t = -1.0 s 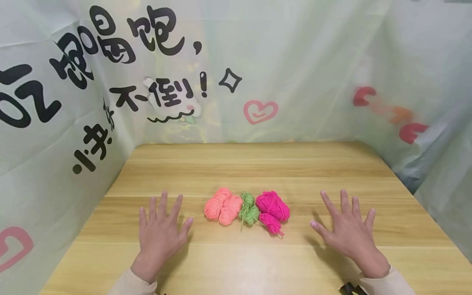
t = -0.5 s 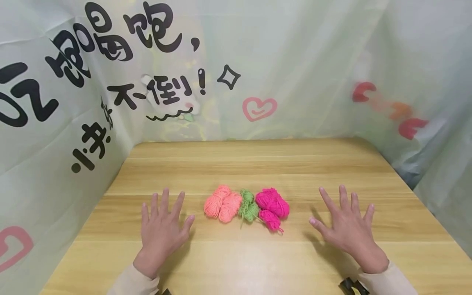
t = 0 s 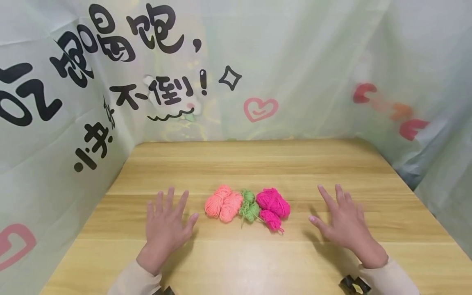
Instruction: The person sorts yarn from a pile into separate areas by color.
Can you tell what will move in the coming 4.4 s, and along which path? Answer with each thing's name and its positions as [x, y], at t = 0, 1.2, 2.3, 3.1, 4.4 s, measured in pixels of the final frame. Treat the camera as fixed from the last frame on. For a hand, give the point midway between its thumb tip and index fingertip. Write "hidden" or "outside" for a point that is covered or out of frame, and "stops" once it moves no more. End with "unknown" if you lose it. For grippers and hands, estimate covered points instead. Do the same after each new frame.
left hand: [195, 204] [220, 197] [250, 200] [275, 224] [276, 225]
right hand: [318, 202] [306, 188] [289, 190] [278, 197] [278, 197]

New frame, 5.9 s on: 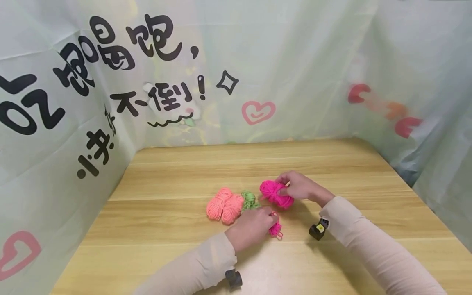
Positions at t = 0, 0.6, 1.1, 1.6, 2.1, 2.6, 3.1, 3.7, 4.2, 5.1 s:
large magenta yarn skein: [278, 193] [283, 188] [278, 192] [283, 187] [286, 183] [292, 179] [295, 179] [299, 179] [300, 178] [305, 175]
small magenta yarn bundle: [275, 229] [276, 230] [276, 231] [277, 231] [277, 232] [279, 228] [283, 221] [284, 214] [284, 208] [282, 197]
left hand: [276, 225] [277, 225] [277, 228] [277, 228] [278, 229] [281, 229] [288, 223] [290, 211] [290, 204] [286, 189]
right hand: [281, 190] [287, 185] [283, 189] [287, 185] [291, 179] [296, 175] [301, 176] [305, 175] [306, 175] [311, 172]

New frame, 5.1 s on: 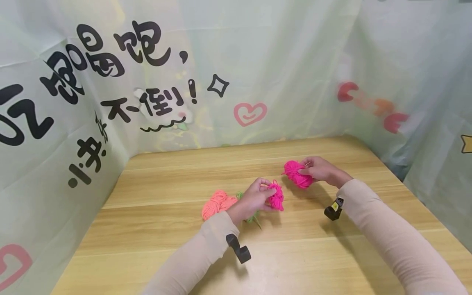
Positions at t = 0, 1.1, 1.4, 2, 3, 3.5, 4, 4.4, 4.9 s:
large magenta yarn skein: [298, 174] [306, 172] [308, 171] [312, 169] [315, 170] stops
small magenta yarn bundle: [276, 197] [283, 184] [277, 182] [282, 179] [290, 176] [293, 176] [294, 176] [295, 174] [304, 172]
left hand: [280, 188] [286, 177] [280, 176] [286, 173] [294, 169] [297, 168] [299, 170] [299, 169] [305, 169]
right hand: [303, 171] [312, 169] [313, 169] [318, 167] [322, 168] stops

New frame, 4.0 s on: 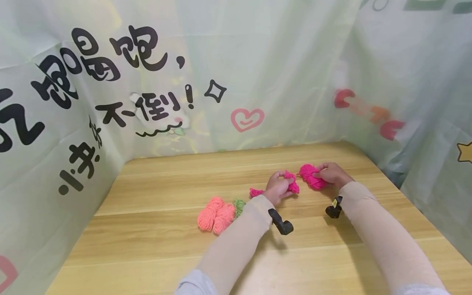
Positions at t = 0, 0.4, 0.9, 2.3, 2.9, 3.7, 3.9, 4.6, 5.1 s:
small magenta yarn bundle: [291, 183] [292, 181] [301, 178] stops
left hand: [296, 177] [297, 176] [302, 175] [288, 167] [265, 168] [241, 181] [234, 184] [215, 197] [218, 206]
right hand: [319, 174] [320, 174] [320, 174] [327, 160] [308, 159] [281, 175] [275, 179] [262, 192] [261, 197]

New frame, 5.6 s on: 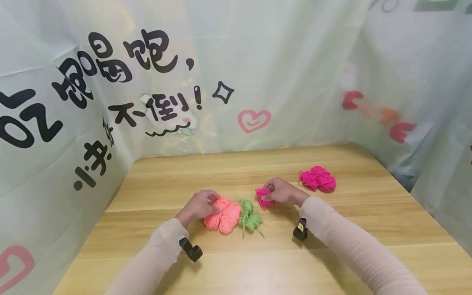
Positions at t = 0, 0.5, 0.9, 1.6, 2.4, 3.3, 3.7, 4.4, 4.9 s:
small loose magenta yarn bundle: [265, 197] [267, 195] [271, 192] [279, 188] [290, 184] [296, 183] stops
right hand: [267, 197] [269, 194] [273, 190] [281, 187] [292, 183] [301, 183] [303, 187] [302, 176] [292, 169]

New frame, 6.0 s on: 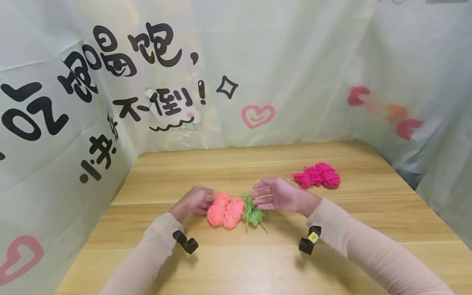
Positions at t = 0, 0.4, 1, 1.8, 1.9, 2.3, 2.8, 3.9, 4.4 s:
coral yarn skein: [218, 210] [218, 211] [218, 212] [223, 215] [224, 215] [221, 215] [215, 212] [200, 202] [194, 197]
left hand: [217, 194] [219, 199] [221, 203] [227, 207] [228, 207] [225, 207] [218, 203] [203, 194] [196, 189]
right hand: [261, 185] [248, 201] [250, 207] [247, 213] [247, 215] stops

